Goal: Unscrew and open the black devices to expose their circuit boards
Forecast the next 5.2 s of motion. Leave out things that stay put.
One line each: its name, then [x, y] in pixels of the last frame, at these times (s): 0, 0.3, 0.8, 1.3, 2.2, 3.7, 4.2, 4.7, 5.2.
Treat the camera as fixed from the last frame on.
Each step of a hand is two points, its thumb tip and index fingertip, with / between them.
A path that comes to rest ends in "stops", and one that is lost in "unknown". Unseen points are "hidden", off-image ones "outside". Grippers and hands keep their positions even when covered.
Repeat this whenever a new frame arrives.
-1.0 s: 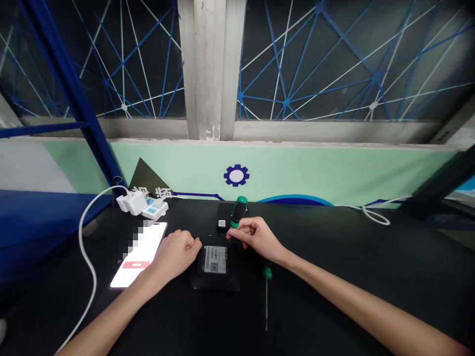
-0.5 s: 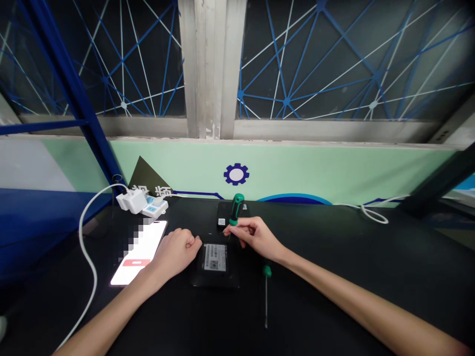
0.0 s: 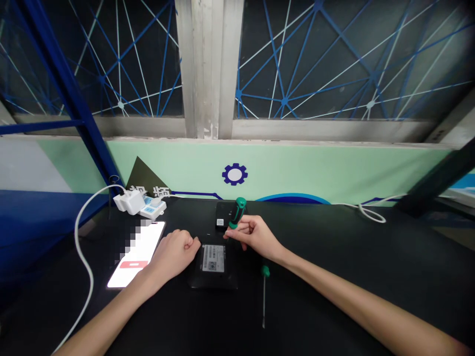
left hand: [196, 240]/[181, 249] [196, 240]/[181, 250] [196, 240]/[182, 252] [197, 239]/[183, 249] [196, 240]/[183, 252] [196, 241]/[181, 254] [196, 240]/[181, 249] [196, 241]/[183, 258] [197, 241]/[181, 252]
right hand: [225, 233]/[235, 236] [226, 231]/[235, 238] [227, 230]/[225, 236] [226, 232]/[232, 235] [228, 230]/[223, 236] [228, 229]/[224, 237] [227, 229]/[224, 233] [227, 228]/[224, 235] [227, 229]/[227, 231]

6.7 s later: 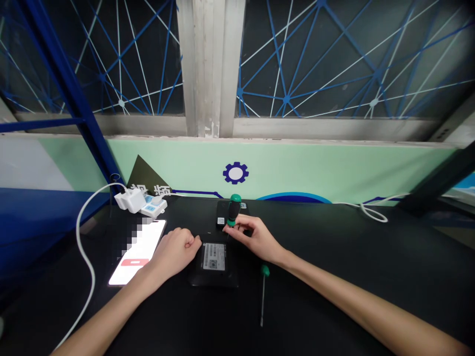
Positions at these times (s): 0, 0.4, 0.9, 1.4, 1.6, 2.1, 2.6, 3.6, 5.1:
left hand: [199, 239]/[186, 259] [198, 239]/[184, 259] [198, 238]/[184, 255] [198, 238]/[183, 250] [198, 238]/[182, 247] [199, 237]/[182, 249] [199, 237]/[186, 247] stops

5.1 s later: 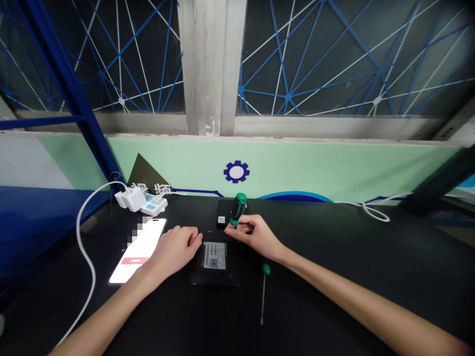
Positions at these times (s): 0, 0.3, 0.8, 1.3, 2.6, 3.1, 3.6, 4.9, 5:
left hand: [199, 235]/[187, 246] [199, 235]/[187, 247] [200, 235]/[187, 246] [199, 235]/[188, 246] [199, 234]/[196, 237] stops
right hand: [224, 233]/[227, 233] [225, 237]/[237, 234] [227, 230]/[229, 233] [232, 225]/[231, 231] [225, 235]/[236, 233] [226, 230]/[229, 234] [223, 233]/[230, 232] [226, 233]/[233, 232] [226, 231]/[231, 232]

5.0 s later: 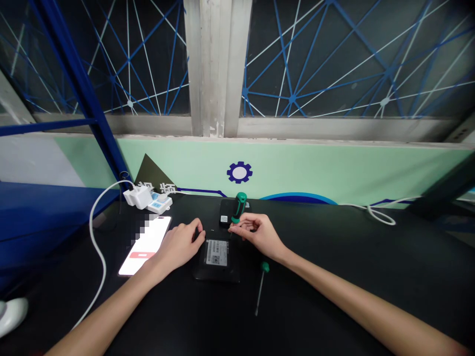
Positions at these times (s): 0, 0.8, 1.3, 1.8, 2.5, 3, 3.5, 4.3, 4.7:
green and black screwdriver: [237, 212] [250, 206] [252, 221] [250, 230] [255, 225] [256, 225] [263, 228] stops
left hand: [203, 232]/[200, 236] [206, 231]/[200, 236] [210, 236]/[201, 235] [211, 237]/[201, 235] [209, 240]/[196, 240] [205, 248]/[187, 254] [212, 243]/[201, 244] [208, 242]/[213, 237] [206, 239]/[208, 236]
right hand: [229, 229]/[233, 231] [239, 218]/[240, 223] [233, 224]/[232, 225] [232, 229]/[227, 235] [238, 219]/[236, 230] [241, 220]/[239, 231] [245, 223]/[244, 233] [247, 221]/[246, 233] [248, 215]/[253, 230]

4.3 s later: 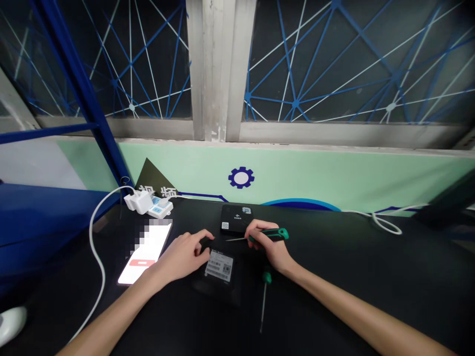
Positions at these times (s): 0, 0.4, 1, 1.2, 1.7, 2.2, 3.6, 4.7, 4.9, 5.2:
green and black screwdriver: [265, 235] [265, 233] [266, 231] [265, 232] [248, 232] [243, 234] [242, 231] stops
right hand: [248, 229]/[248, 242] [249, 224]/[255, 239] [249, 219]/[258, 238] [247, 221]/[257, 239] [231, 242]/[238, 240] [233, 246]/[236, 239] [234, 242]/[233, 238] [229, 244]/[230, 233] [229, 245]/[233, 235] [233, 244]/[233, 241]

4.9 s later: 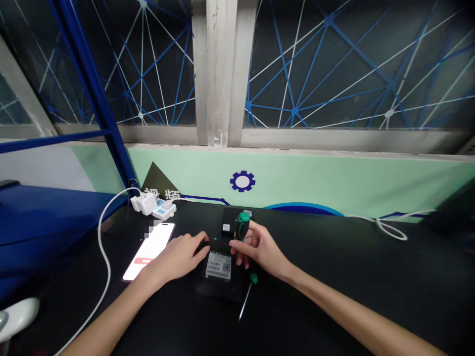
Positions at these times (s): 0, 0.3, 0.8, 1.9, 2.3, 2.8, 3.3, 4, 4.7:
left hand: [210, 246]/[208, 244] [211, 249]/[207, 243] [211, 245]/[206, 243] [209, 242]/[201, 244] [204, 240]/[197, 252] stops

